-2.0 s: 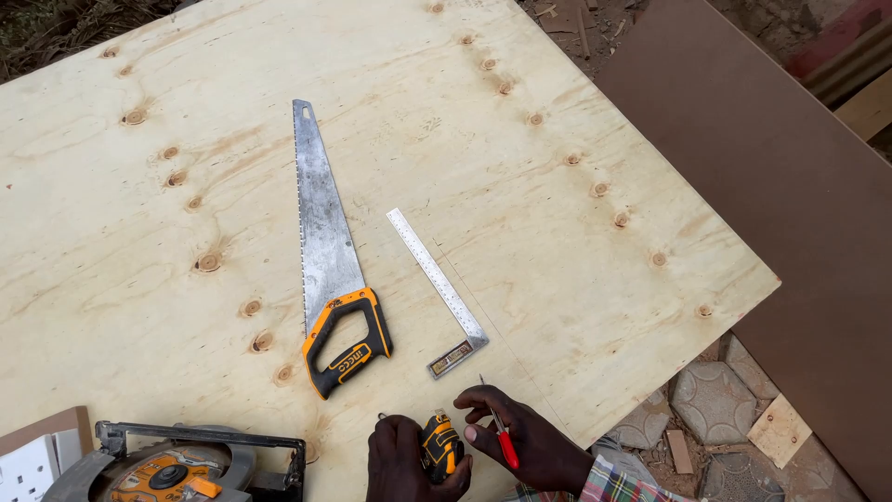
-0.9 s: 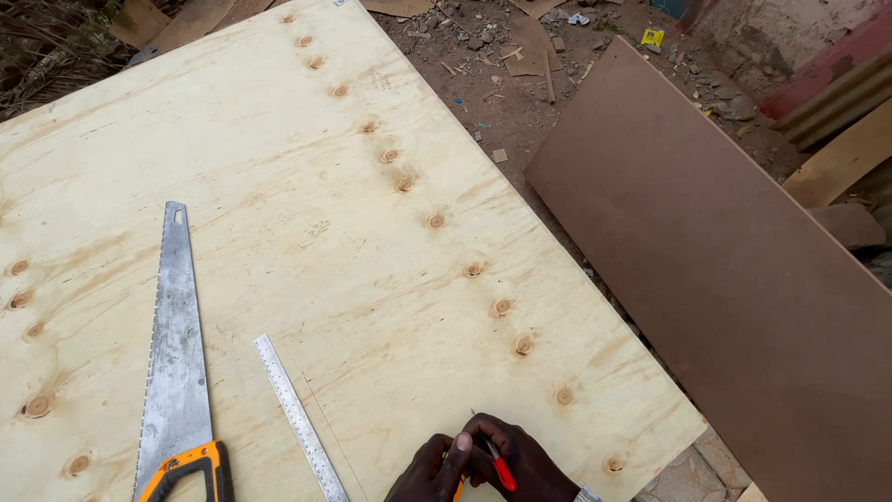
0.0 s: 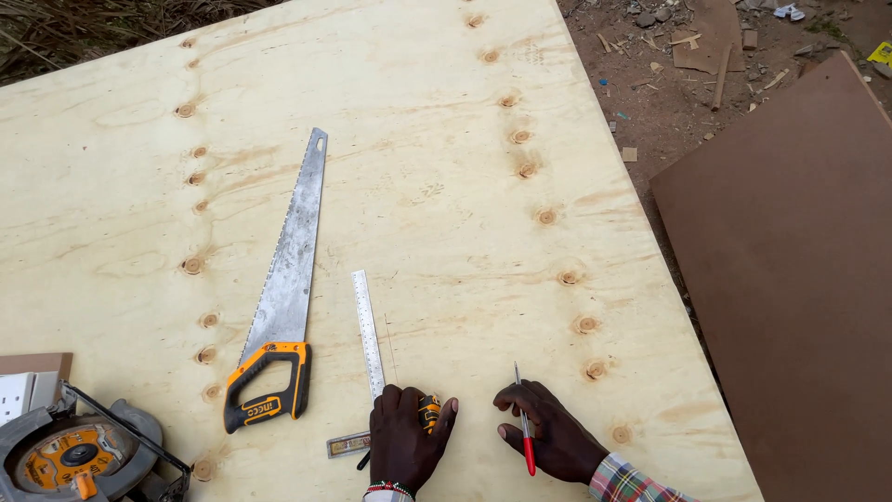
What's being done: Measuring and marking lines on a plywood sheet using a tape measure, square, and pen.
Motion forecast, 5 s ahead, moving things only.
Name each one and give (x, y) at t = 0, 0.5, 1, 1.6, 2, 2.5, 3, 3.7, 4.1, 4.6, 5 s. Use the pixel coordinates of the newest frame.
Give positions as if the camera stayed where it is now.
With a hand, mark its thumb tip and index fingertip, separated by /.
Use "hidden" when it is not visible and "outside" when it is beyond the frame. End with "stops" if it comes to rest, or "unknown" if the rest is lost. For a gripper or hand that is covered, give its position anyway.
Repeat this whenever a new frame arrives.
hand saw with orange and black handle: (287, 286) (287, 286) (287, 286) (293, 285) (300, 285) (399, 404) (591, 359) (586, 337) (577, 336) (500, 200) (459, 197)
steel try square: (374, 365) (313, 376) (288, 398) (298, 388) stops
orange and black tape measure: (425, 414) (358, 434) (283, 475) (274, 490) stops
pen with red cap: (525, 427) (524, 416) (527, 409) (530, 409) (525, 409) (625, 387) (777, 324) (755, 313) (761, 315) (636, 225) (590, 260)
left hand: (452, 403)/(422, 410) (375, 419)/(360, 425) (300, 458)/(286, 459) (264, 380)/(243, 365) (281, 331)/(286, 342) (535, 432)/(510, 417) (611, 397)/(630, 418) (504, 367)/(442, 358) (504, 364)/(440, 358) (488, 367)/(440, 357) (496, 375)/(440, 360)
right hand: (502, 429)/(500, 414) (498, 416)/(496, 398) (500, 412)/(499, 394) (505, 412)/(501, 391) (499, 414)/(496, 393) (585, 377)/(595, 377) (730, 325)/(740, 321) (704, 310)/(718, 310) (702, 310)/(719, 312) (603, 215)/(623, 208) (568, 269)/(576, 228)

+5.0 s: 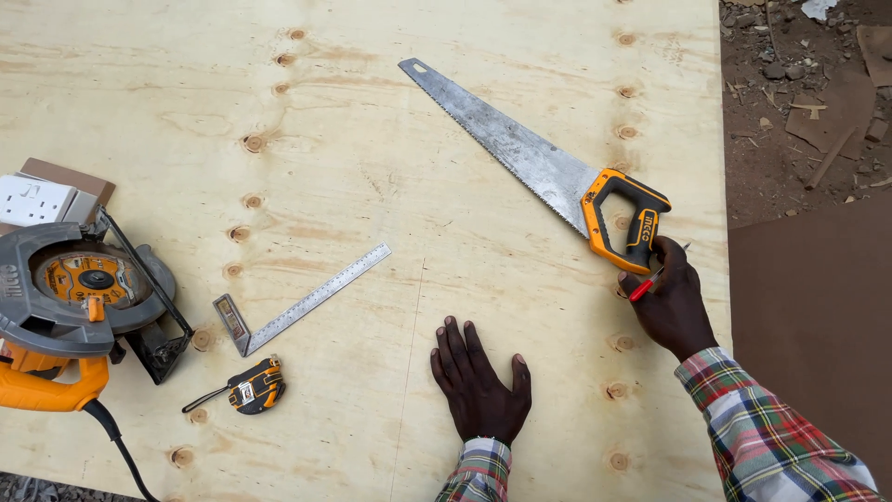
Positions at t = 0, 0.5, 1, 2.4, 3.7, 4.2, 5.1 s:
steel try square: (307, 304) (307, 304) (307, 304) (725, 365) (693, 327) (696, 319) (700, 324)
pen with red cap: (652, 279) (572, 462) (564, 445) (765, 406) (733, 391) (737, 387) (752, 417)
left hand: (515, 357)/(466, 321) (283, 410)/(278, 382) (200, 380)/(202, 364) (706, 408)/(695, 366) (713, 398)/(687, 342) (723, 390)/(698, 339) (719, 393)/(700, 347)
right hand: (627, 279)/(649, 242) (545, 452)/(572, 419) (530, 424)/(558, 399) (761, 400)/(760, 405) (725, 369)/(710, 383) (725, 366)/(716, 385) (726, 379)/(714, 392)

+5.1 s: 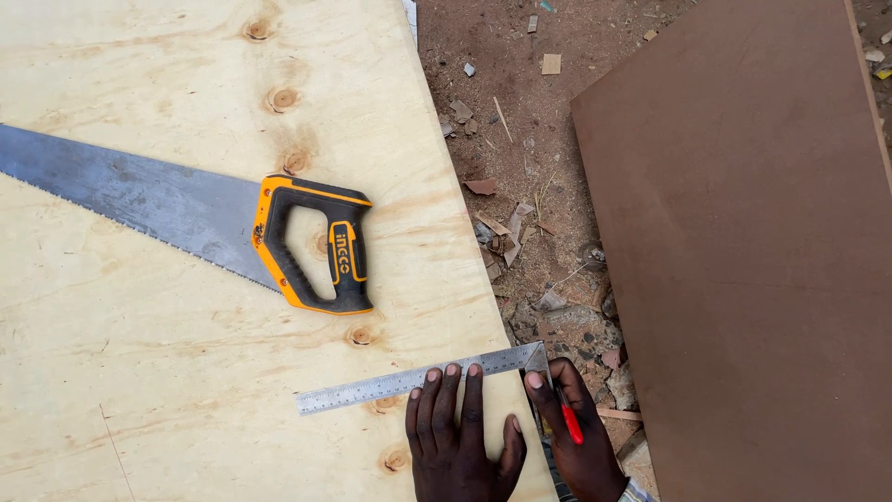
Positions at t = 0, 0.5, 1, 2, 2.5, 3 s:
steel try square: (435, 375) (452, 387) (436, 369) (440, 365) (437, 365) (437, 350)
pen with red cap: (567, 413) (591, 414) (563, 381) (562, 369) (563, 370) (551, 368)
left hand: (512, 415)/(474, 371) (507, 416)/(489, 381) (506, 412)/(464, 366) (500, 417)/(451, 369) (500, 414)/(452, 367) (369, 466)/(298, 445)
right hand: (533, 375)/(529, 387) (547, 388)/(543, 391) (523, 349)/(531, 363) (523, 339)/(529, 354) (522, 338)/(537, 360) (517, 329)/(532, 333)

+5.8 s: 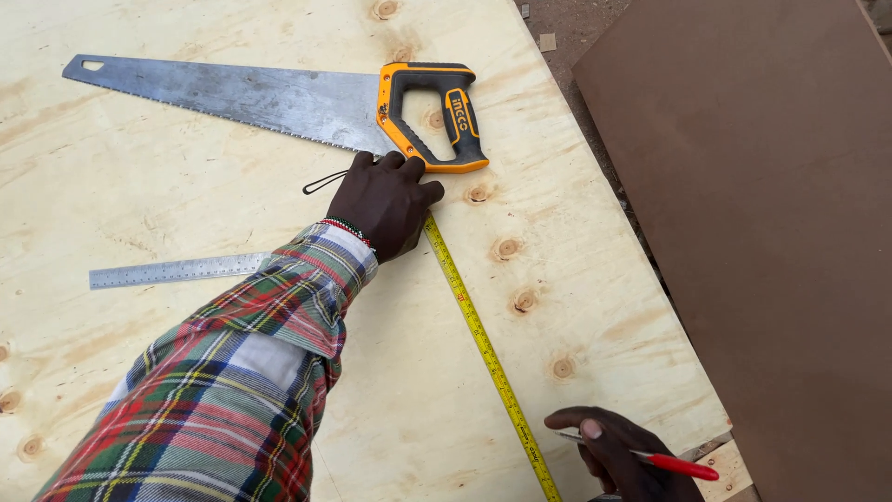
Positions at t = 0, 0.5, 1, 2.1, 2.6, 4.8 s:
steel try square: (223, 266) (223, 266) (223, 266) (223, 266) (223, 266) (370, 270)
pen with red cap: (644, 456) (470, 324) (463, 318) (461, 319) (460, 320) (467, 261)
left hand: (423, 212)/(428, 205) (421, 212)/(426, 205) (422, 217)/(433, 206) (424, 214)/(430, 206) (423, 216)/(430, 205) (287, 440)/(257, 413)
right hand: (589, 407)/(549, 401) (441, 294)/(448, 288) (440, 286)/(448, 284) (440, 286)/(445, 285) (438, 286)/(444, 286) (447, 253)/(453, 229)

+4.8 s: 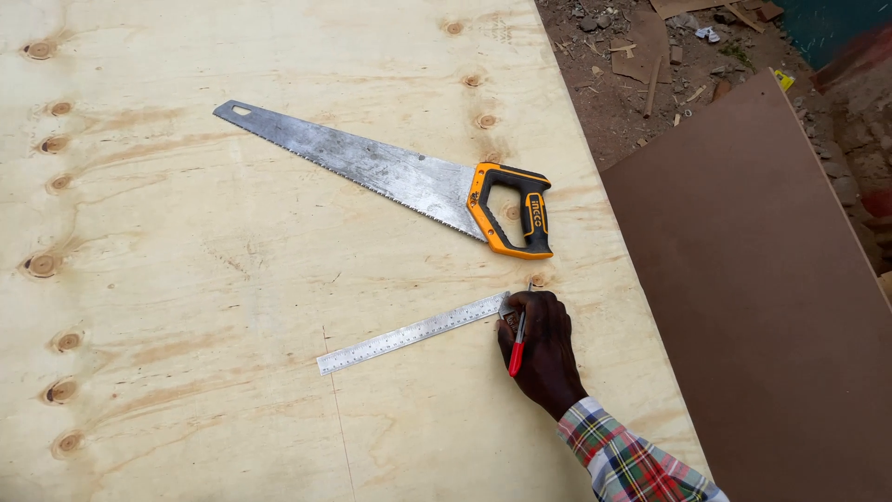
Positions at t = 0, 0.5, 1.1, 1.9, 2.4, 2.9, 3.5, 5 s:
steel try square: (435, 326) (577, 310) (588, 301) stops
pen with red cap: (520, 335) (667, 336) (675, 335) (691, 337) (686, 338) (686, 339) (686, 338) (702, 344)
left hand: (318, 479)/(289, 445) (557, 395)/(515, 344) (566, 381)/(519, 338) stops
right hand: (502, 324)/(512, 305) (642, 322)/(657, 306) (645, 313)/(662, 308) (651, 311)/(666, 306) (648, 313)/(659, 313) (648, 311)/(658, 309) (648, 313)/(658, 310) (664, 314)/(666, 315)

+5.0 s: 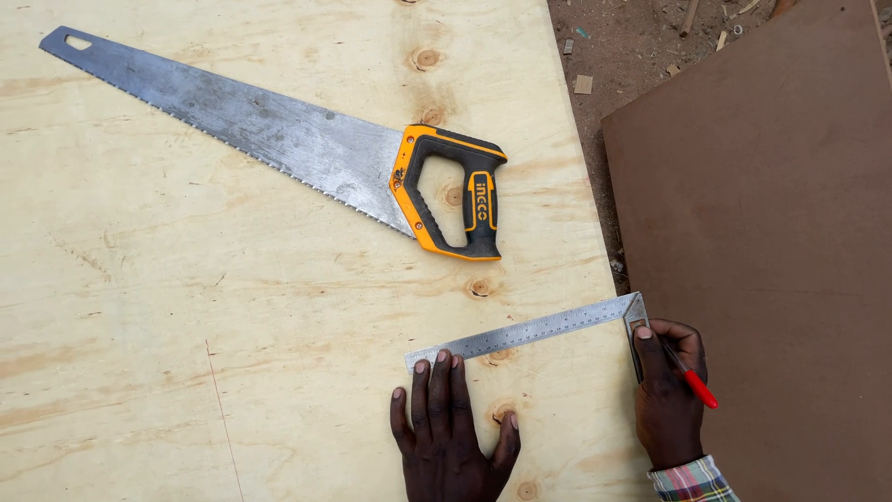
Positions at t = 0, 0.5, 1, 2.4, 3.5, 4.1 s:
pen with red cap: (687, 372) (690, 373) (690, 374) (679, 376) (697, 363) (511, 340)
right hand: (647, 329)/(651, 328) (647, 331)/(652, 332) (647, 330)/(651, 333) (646, 330)/(651, 328) (669, 329)/(671, 316) (477, 343)/(473, 334)

